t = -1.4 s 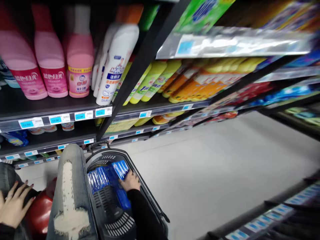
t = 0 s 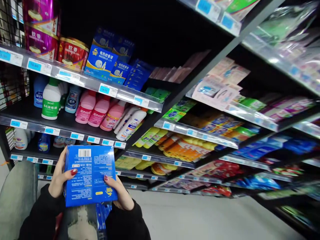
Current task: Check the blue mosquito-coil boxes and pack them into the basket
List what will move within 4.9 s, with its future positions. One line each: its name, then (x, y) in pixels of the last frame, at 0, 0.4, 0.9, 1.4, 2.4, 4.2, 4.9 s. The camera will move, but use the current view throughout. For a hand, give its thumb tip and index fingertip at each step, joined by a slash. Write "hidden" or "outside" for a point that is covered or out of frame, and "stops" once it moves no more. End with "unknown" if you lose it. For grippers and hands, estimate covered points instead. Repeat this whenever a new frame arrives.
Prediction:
stack of blue mosquito-coil boxes: (90, 175) (89, 172) (106, 191) (90, 161) (100, 167) (93, 169) (74, 160)
left hand: (76, 167)/(71, 145) (75, 161)/(73, 146) (82, 175)/(88, 156) (83, 165)/(77, 157) (82, 165)/(81, 153) (74, 154)/(84, 156) (61, 156)/(65, 151)
right hand: (104, 175)/(97, 160) (103, 173)/(98, 161) (109, 173)/(96, 166) (117, 161)/(112, 149) (115, 163)/(110, 154) unknown

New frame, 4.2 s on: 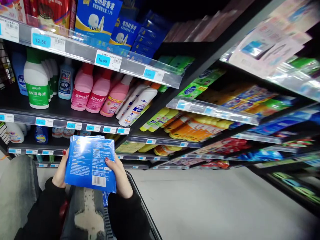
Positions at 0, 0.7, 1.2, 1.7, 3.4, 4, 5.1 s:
stack of blue mosquito-coil boxes: (91, 163) (69, 155) (88, 167) (90, 167) (88, 162) (95, 160) (86, 161)
left hand: (68, 149)/(80, 149) (55, 151)/(58, 145) (70, 156)/(76, 152) (72, 150)/(83, 152) (73, 155)/(78, 154) (76, 156)/(81, 154) (70, 149)/(69, 143)

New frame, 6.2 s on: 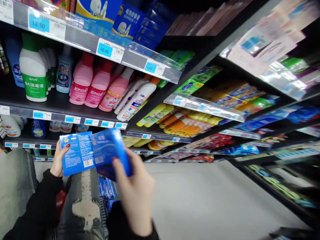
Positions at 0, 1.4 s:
stack of blue mosquito-coil boxes: (82, 153) (88, 159)
left hand: (69, 144)/(66, 137) (76, 147)/(83, 147)
right hand: (112, 159)/(116, 149) (101, 160)/(100, 147)

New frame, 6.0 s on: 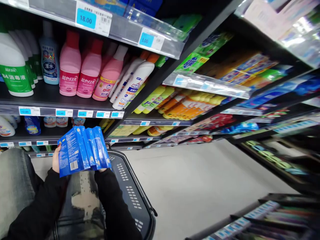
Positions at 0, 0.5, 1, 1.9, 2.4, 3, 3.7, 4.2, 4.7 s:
stack of blue mosquito-coil boxes: (83, 151) (80, 156) (87, 159) (87, 161) (83, 156) (84, 166) (79, 161) (76, 154) (96, 164)
left hand: (63, 146)/(70, 142) (69, 146)/(73, 145) (73, 146)/(75, 143) (70, 149)/(80, 148) (66, 147)/(76, 143) (80, 167)/(74, 148) (77, 173)/(77, 163) (80, 168)/(80, 164) unknown

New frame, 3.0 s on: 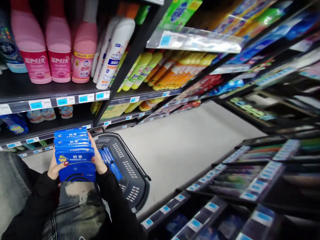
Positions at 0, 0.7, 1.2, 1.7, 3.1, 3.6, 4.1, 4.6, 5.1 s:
stack of blue mosquito-coil boxes: (75, 156) (69, 153) (65, 147) (86, 152) (114, 171) (112, 174) stops
left hand: (68, 160)/(61, 142) (68, 165)/(67, 156) (70, 160)/(71, 156) unknown
right hand: (93, 156)/(89, 131) (85, 166)/(85, 134) (77, 159)/(76, 129) (97, 163)/(97, 135) (112, 167)/(113, 164) (90, 164)/(97, 157) stops

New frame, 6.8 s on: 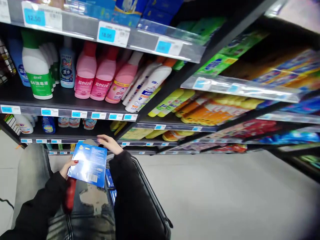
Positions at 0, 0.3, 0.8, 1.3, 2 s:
stack of blue mosquito-coil boxes: (89, 163) (87, 162) (88, 163) (87, 159) (82, 160)
left hand: (78, 162)/(81, 155) (77, 163)/(80, 152) (75, 163)/(77, 150) (78, 161)/(79, 152) (75, 159)/(76, 153)
right hand: (96, 142)/(95, 141) (104, 162)/(101, 158) (104, 163)/(102, 159) (74, 169)/(96, 152) (112, 174)/(119, 164)

